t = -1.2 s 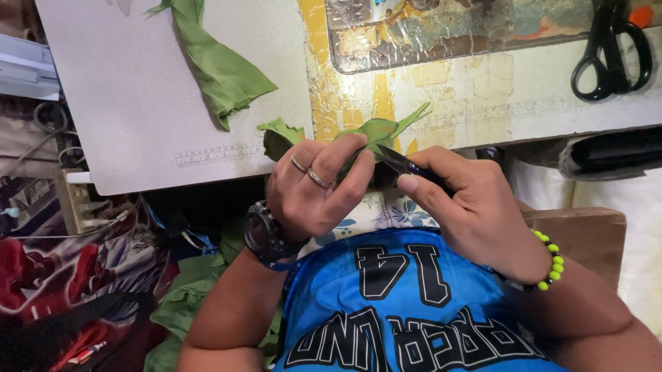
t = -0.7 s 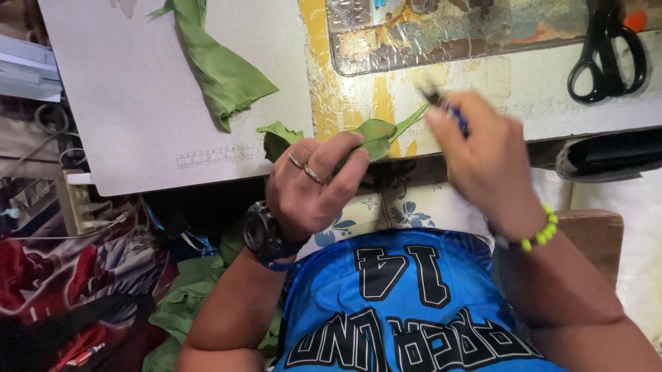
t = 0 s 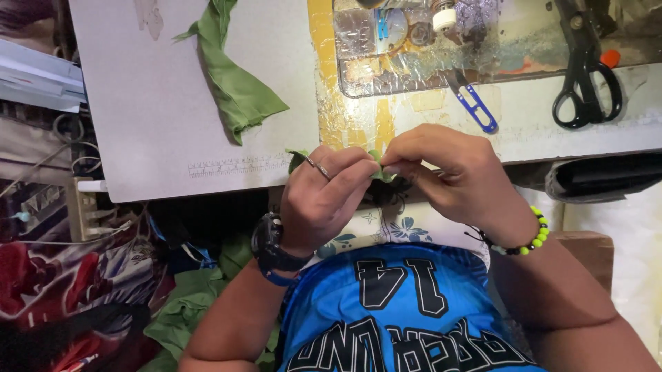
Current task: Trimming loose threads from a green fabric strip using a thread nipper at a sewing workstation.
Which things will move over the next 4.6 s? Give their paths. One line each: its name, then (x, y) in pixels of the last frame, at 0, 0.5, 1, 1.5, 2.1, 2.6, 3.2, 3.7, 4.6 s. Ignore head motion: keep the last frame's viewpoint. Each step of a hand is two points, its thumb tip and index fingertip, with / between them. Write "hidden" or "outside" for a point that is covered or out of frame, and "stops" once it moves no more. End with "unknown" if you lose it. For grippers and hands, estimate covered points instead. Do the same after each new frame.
green fabric strip: (379, 172) (386, 181) (326, 137) (376, 191) (373, 183) (372, 171) (372, 175) (358, 173) (383, 201)
left hand: (374, 165)/(372, 162) (373, 158)/(385, 161) (320, 145)/(324, 127) (372, 193)/(368, 182) (373, 174)/(379, 174) (374, 156)/(385, 157) (374, 157)/(381, 175) (389, 166)/(387, 170) (384, 186)/(382, 206)
right hand: (394, 162)/(388, 163) (411, 153)/(406, 159) (358, 260)/(352, 264) (404, 183)/(393, 180) (398, 171)/(404, 170) (395, 167)/(401, 161) (385, 156)/(393, 166) (399, 169)/(393, 170) (411, 192)/(411, 192)

